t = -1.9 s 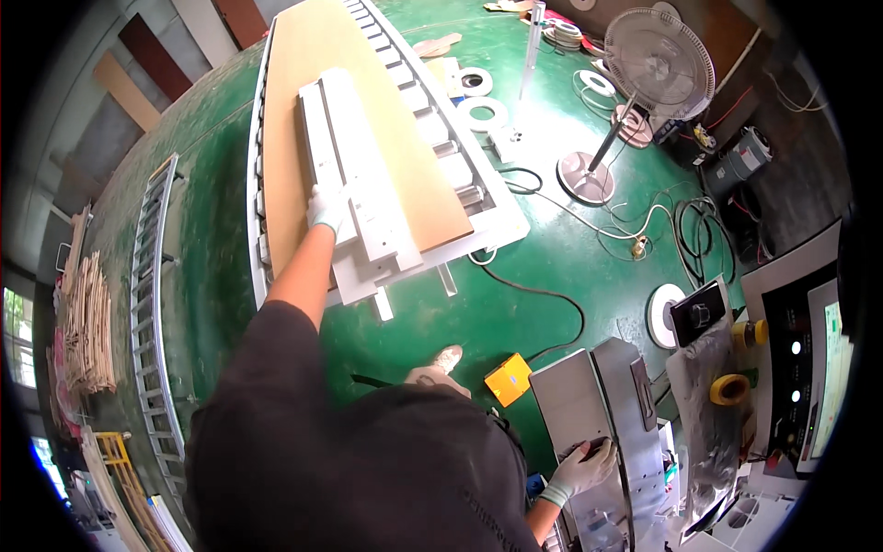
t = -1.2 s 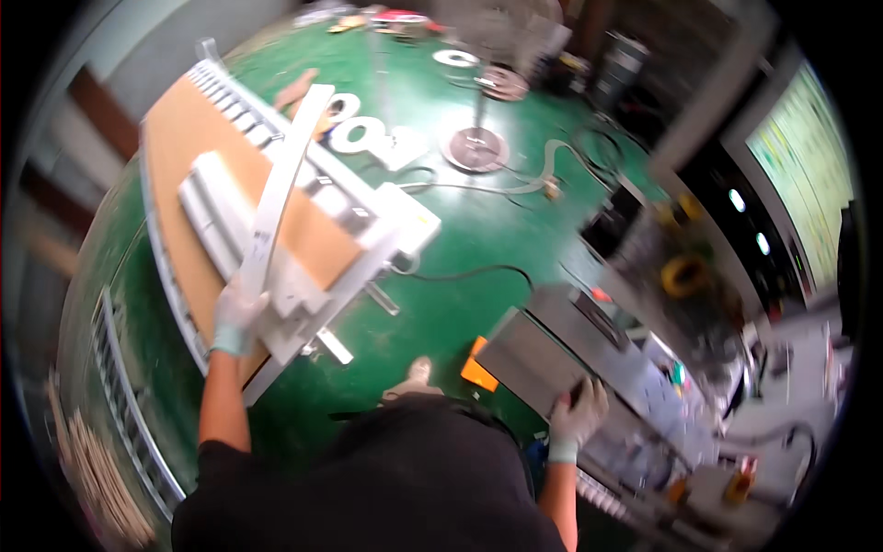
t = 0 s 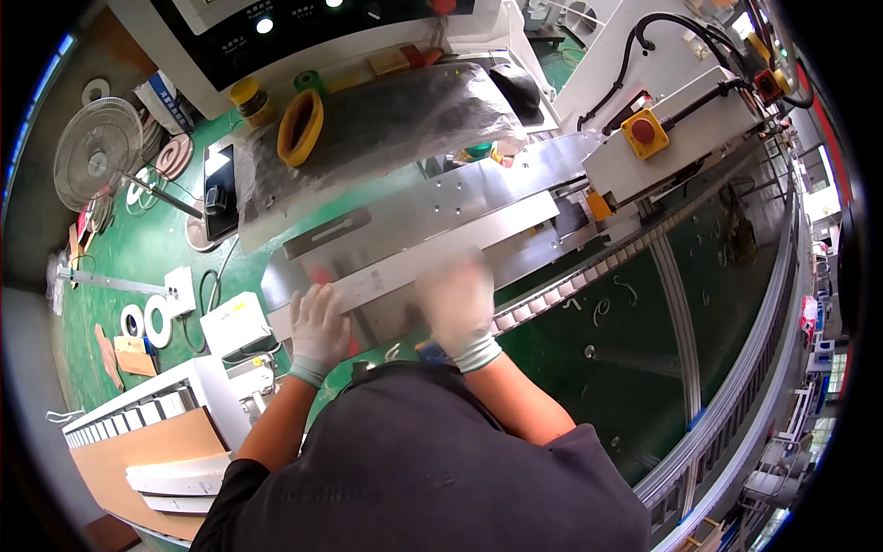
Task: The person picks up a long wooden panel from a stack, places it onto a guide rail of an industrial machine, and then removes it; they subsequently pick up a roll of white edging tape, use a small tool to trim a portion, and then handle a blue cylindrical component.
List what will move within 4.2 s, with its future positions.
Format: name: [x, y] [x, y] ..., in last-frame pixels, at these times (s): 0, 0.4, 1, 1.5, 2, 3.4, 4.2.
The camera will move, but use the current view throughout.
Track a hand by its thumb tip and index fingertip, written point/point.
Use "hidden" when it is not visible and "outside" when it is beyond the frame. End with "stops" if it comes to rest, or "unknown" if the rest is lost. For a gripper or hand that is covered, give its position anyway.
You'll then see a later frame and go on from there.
long white wooden panel: [414, 262] [479, 235] [523, 214] [567, 209] hidden hidden hidden
long white wooden panel: hidden hidden hidden hidden [179, 492] [290, 323] [424, 258]
left hand: [340, 320]/[334, 292] [347, 318]/[342, 293] [347, 318]/[341, 295] [304, 329]/[293, 309] [196, 471]/[196, 479] [272, 451]/[242, 428] [357, 308]/[352, 276]
right hand: [475, 270]/[449, 262] [586, 213]/[548, 208] [558, 213]/[522, 214] [488, 243]/[465, 244] [423, 242]/[415, 240] [392, 259]/[387, 256] [514, 246]/[508, 228]

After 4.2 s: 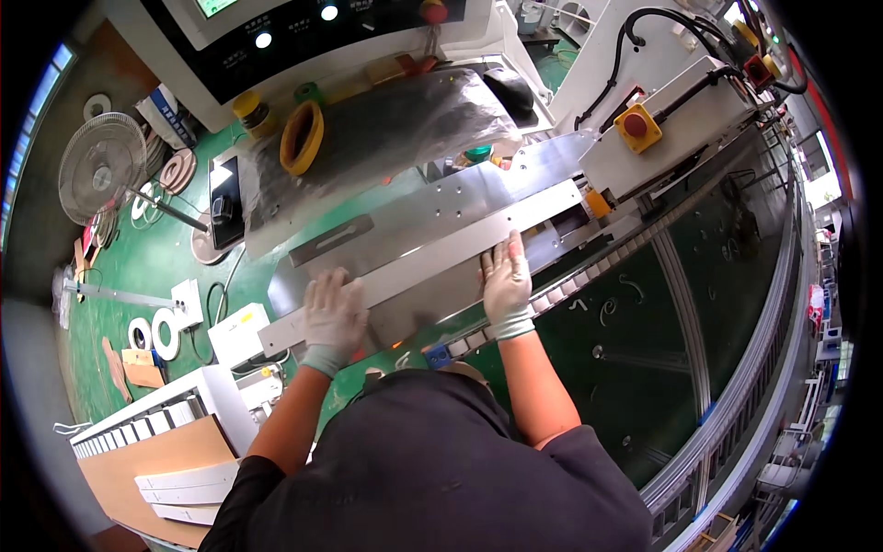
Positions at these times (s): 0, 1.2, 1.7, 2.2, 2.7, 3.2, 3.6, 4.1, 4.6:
long white wooden panel: [428, 261] [539, 212] [577, 193] hidden hidden hidden hidden hidden hidden
long white wooden panel: hidden hidden hidden [183, 480] [187, 478] [210, 441] [292, 376] [397, 276] [485, 230]
left hand: [364, 312]/[358, 281] [401, 323]/[399, 298] [394, 312]/[392, 303] [206, 464]/[207, 481] [257, 441]/[236, 431] [294, 397]/[280, 388] [349, 366]/[327, 334] [378, 305]/[373, 271] [481, 248]/[480, 219]
right hand: [517, 246]/[511, 228] [516, 233]/[507, 225] [523, 196]/[524, 187] [449, 219]/[450, 213] [446, 221]/[449, 216] [386, 289]/[376, 275] [439, 266]/[436, 252] [564, 249]/[564, 242] [557, 257]/[556, 253]

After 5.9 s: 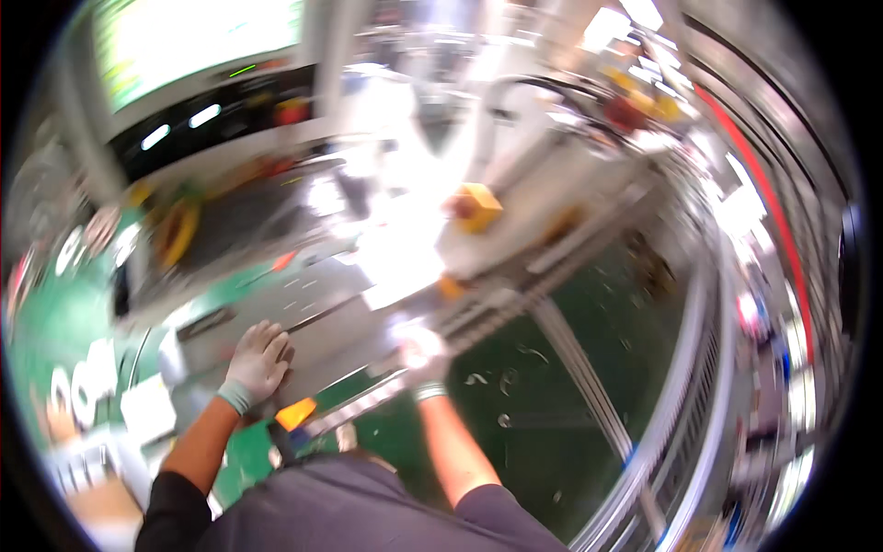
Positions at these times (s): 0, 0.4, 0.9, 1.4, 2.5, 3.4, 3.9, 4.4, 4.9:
long white wooden panel: hidden hidden [112, 538] [197, 476] [321, 337] [356, 319] [416, 290] hidden hidden
left hand: [285, 367]/[284, 337] [167, 538]/[132, 515] [167, 517]/[154, 509] [216, 484]/[195, 455] [323, 353]/[311, 315] [339, 347]/[345, 321] [331, 343]/[328, 310] [150, 497]/[134, 501] [144, 476]/[126, 477]
right hand: [408, 338]/[408, 332] [438, 318]/[439, 313] [195, 454]/[189, 448] [299, 391]/[295, 381] [417, 366]/[419, 365] [415, 361]/[418, 360] [426, 352]/[426, 348] [325, 352]/[326, 350] [234, 378]/[231, 376]

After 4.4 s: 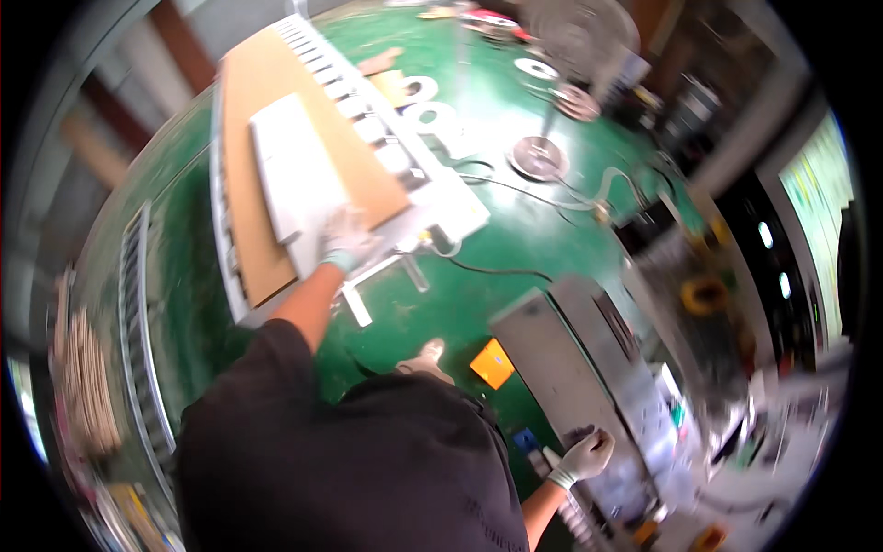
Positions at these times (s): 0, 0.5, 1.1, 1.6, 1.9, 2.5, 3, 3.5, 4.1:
long white wooden panel: [320, 172] [309, 162] [361, 187] [491, 316] [583, 398] [628, 442] [644, 467] [642, 478] [650, 501]
left hand: [379, 237]/[362, 211] [404, 233]/[389, 204] [390, 272]/[399, 248] [506, 358]/[538, 333] [537, 370]/[566, 366] [584, 409]/[610, 406] [614, 456]/[640, 445] [605, 443]/[633, 433] [451, 256]/[449, 238]
right hand: [598, 434]/[598, 433] [564, 354]/[564, 349] [519, 324]/[522, 318] [586, 418]/[604, 410] [607, 504]/[615, 503] [595, 504]/[605, 502] [601, 500]/[609, 498] [595, 500]/[602, 499] [610, 500]/[612, 501]

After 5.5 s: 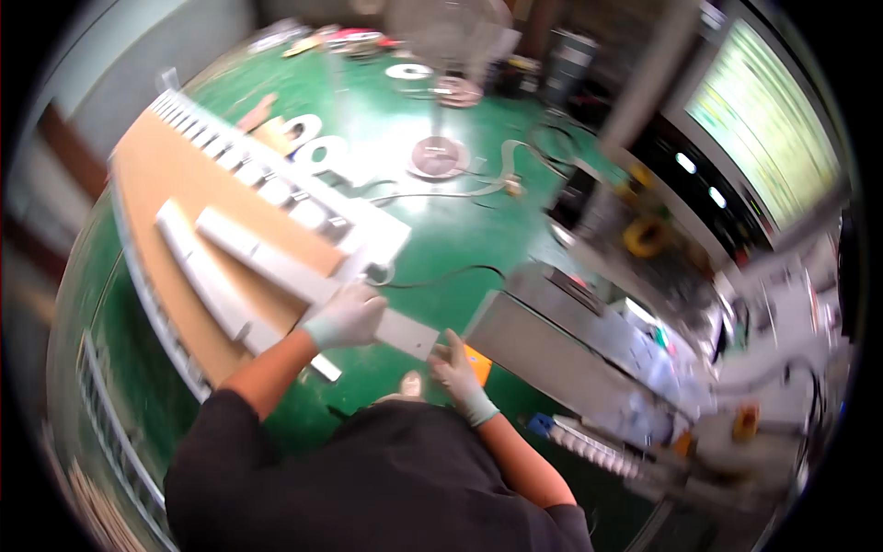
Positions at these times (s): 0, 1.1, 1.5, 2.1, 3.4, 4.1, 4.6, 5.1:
long white wooden panel: [315, 288] [615, 379] [650, 399] [673, 409] hidden hidden hidden hidden
long white wooden panel: [197, 272] [197, 272] [197, 272] [197, 272] [197, 272] [202, 261] [192, 243] [190, 264]
left hand: [378, 337]/[385, 305] [539, 351]/[557, 332] [582, 384]/[601, 366] [594, 389]/[612, 364] [387, 299]/[382, 273] [223, 287]/[193, 281] [207, 264]/[184, 262] [202, 259]/[180, 260]
right hand: [431, 358]/[446, 333] [631, 456]/[628, 460] [630, 461]/[623, 464] [630, 457]/[624, 463] [582, 395]/[577, 395] [466, 292]/[471, 289] [355, 241]/[370, 221] [334, 227]/[342, 205]

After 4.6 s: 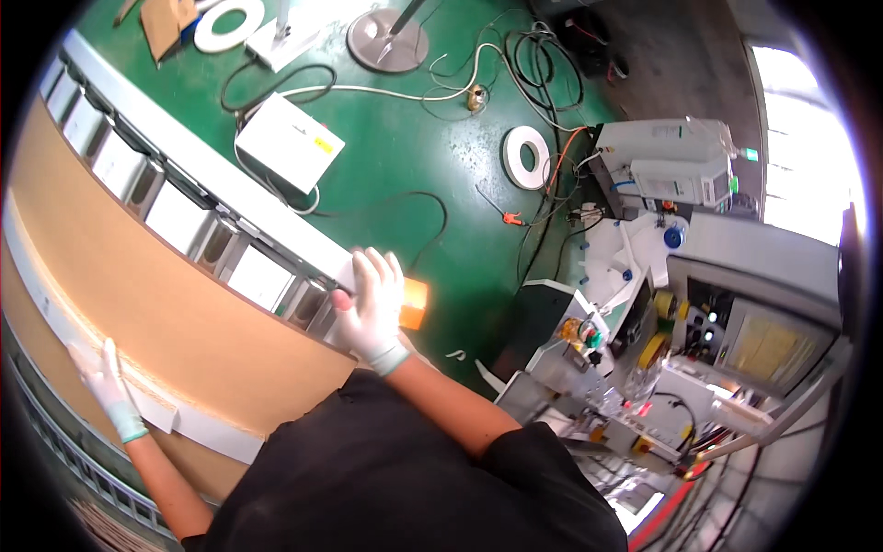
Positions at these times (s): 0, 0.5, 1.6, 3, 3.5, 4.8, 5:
long white wooden panel: [72, 338] [86, 368] [355, 405] [594, 436] [605, 437] hidden hidden
left hand: [102, 341]/[71, 345] [95, 348]/[68, 353] [231, 453]/[207, 411] [542, 395]/[562, 378] [581, 414]/[594, 402] [432, 397]/[440, 373] [265, 357]/[229, 328]
right hand: [337, 291]/[359, 256] [305, 284]/[307, 229] [438, 237]/[419, 219] [559, 432]/[554, 436] [562, 437]/[556, 438] [569, 424]/[566, 420] [519, 390]/[520, 382]

